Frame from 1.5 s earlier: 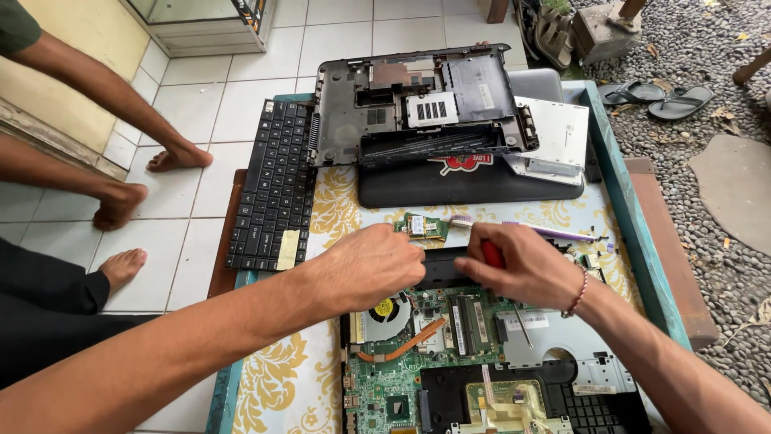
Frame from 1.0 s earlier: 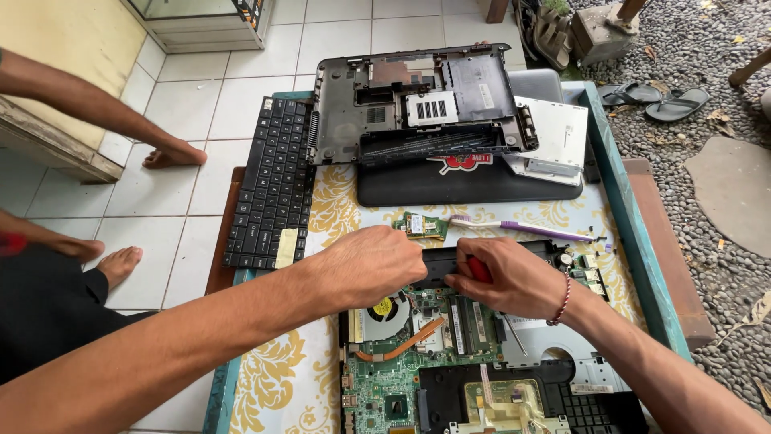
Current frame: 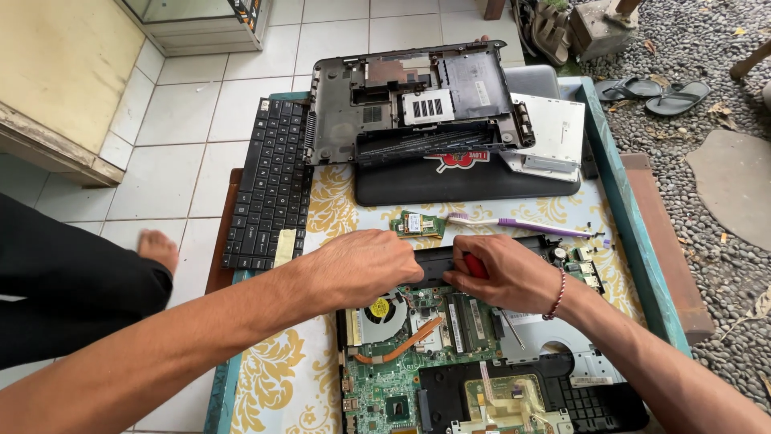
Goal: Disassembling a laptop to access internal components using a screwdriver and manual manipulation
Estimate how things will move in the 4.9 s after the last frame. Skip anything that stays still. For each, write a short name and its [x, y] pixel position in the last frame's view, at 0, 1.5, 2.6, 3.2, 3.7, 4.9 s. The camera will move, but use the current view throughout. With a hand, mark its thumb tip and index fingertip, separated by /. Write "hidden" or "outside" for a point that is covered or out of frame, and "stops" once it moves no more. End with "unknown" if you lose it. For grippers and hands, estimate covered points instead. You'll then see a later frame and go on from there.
red-handled screwdriver: [476, 268] [477, 268] [490, 243] [486, 248] [494, 240] [493, 240]
left hand: [390, 261]/[409, 273] [360, 260]/[373, 257] [412, 284]/[423, 280] [427, 292]/[434, 292] [428, 293]/[435, 295] [421, 295]/[431, 298]
right hand: [453, 278]/[469, 278] [451, 281]/[469, 279] [456, 250]/[478, 253] [454, 253]/[474, 259] [463, 244]/[483, 249] [461, 244]/[482, 248]

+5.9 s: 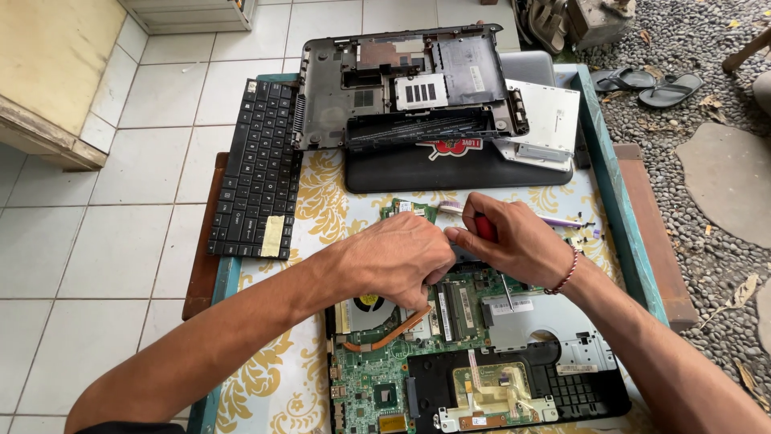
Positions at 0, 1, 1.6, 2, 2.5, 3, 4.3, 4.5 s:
red-handled screwdriver: [487, 230] [485, 229] [484, 230] [483, 230] [454, 258] [438, 271] hidden hidden
left hand: [415, 289]/[423, 286] [416, 273]/[424, 280] [397, 244]/[406, 243] [399, 254]/[403, 252] [395, 242]/[392, 240] [397, 254]/[392, 249] [387, 252]/[401, 239] [389, 250]/[403, 241]
right hand: [455, 233]/[475, 237] [454, 234]/[474, 235] [451, 236]/[472, 238] [448, 231]/[453, 241] [437, 276]/[442, 255] [418, 288]/[429, 269] [414, 317]/[379, 300] [375, 289]/[391, 276]

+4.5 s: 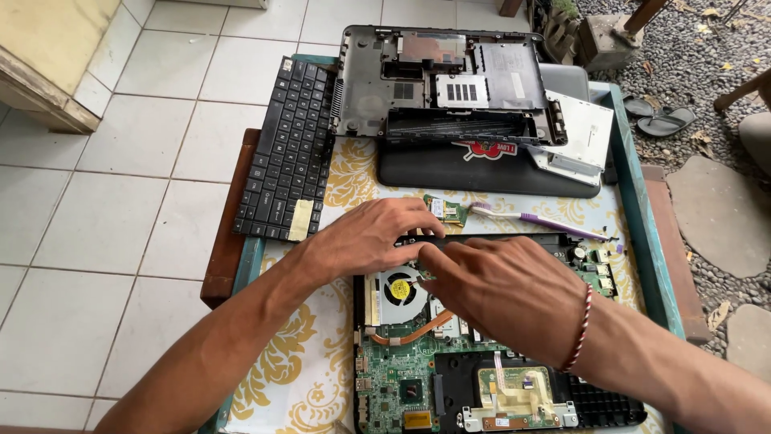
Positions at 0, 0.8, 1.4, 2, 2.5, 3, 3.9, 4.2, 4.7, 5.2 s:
left hand: [430, 246]/[442, 238] [434, 240]/[449, 229] [442, 244]/[447, 234] [441, 239]/[444, 231] [439, 237]/[439, 231] [439, 232]/[436, 229] stops
right hand: [423, 284]/[441, 272] [427, 299]/[440, 273] [436, 286]/[447, 277] [438, 305]/[447, 276] [430, 284]/[451, 270] [442, 289]/[445, 276] [476, 280]/[473, 274] [470, 276]/[463, 270] [454, 288]/[479, 279] [453, 291]/[474, 280]

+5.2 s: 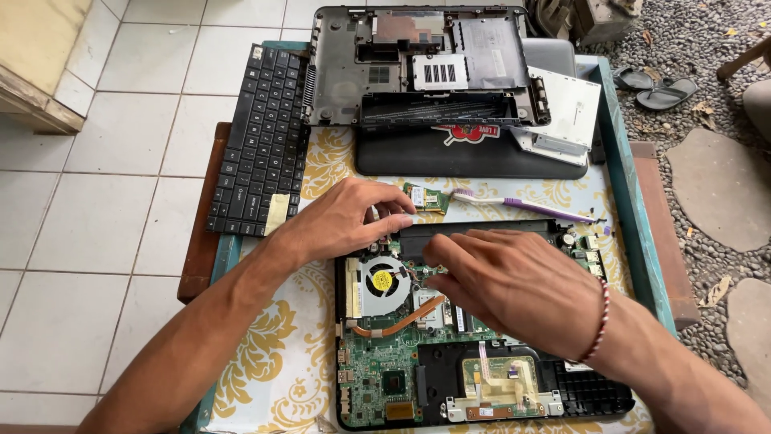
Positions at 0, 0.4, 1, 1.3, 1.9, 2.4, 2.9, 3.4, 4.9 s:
right hand: [426, 283]/[449, 271] [427, 272]/[454, 259] [454, 287]/[426, 273] [430, 279]/[458, 269] [462, 293]/[439, 282] [430, 277]/[458, 267] [470, 283]/[441, 274] [455, 297]/[440, 281] [463, 287]/[439, 279]

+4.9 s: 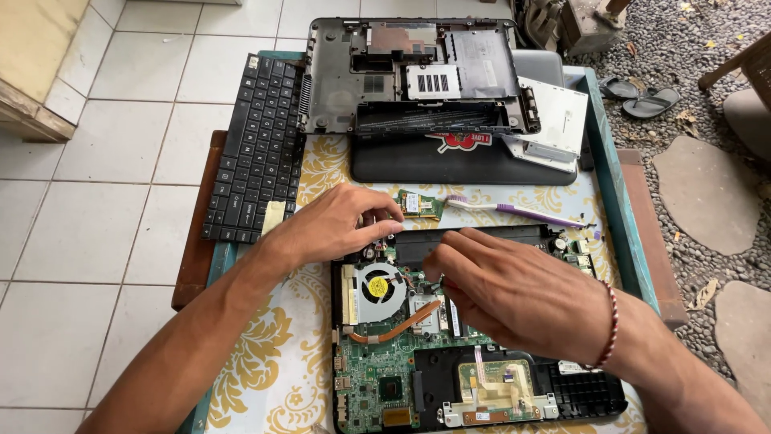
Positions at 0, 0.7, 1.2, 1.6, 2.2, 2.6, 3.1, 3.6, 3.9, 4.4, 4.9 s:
red-handled screwdriver: hidden hidden [461, 290] [444, 309] hidden hidden hidden hidden hidden hidden hidden
right hand: [457, 292]/[434, 284] [439, 288]/[438, 273] [439, 301]/[446, 289] [428, 321]/[435, 314] [406, 362]/[431, 335] [456, 357]/[437, 357] [459, 385]/[439, 364] [407, 360]/[434, 335] [419, 360]/[432, 344] [409, 363]/[436, 333] [409, 354]/[433, 334]

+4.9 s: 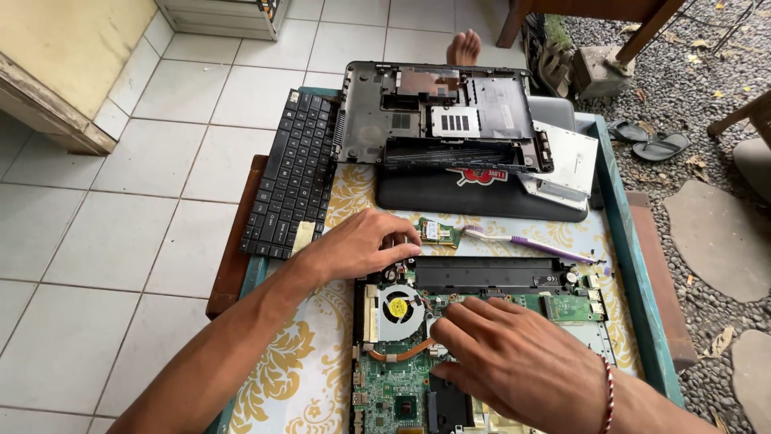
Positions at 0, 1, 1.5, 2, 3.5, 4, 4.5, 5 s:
right hand: [428, 370]/[451, 353] [442, 366]/[456, 359] [475, 375]/[441, 362] [433, 384]/[449, 355] [484, 376]/[447, 362] [437, 383]/[448, 356] [437, 348]/[461, 334] [463, 364]/[453, 365]

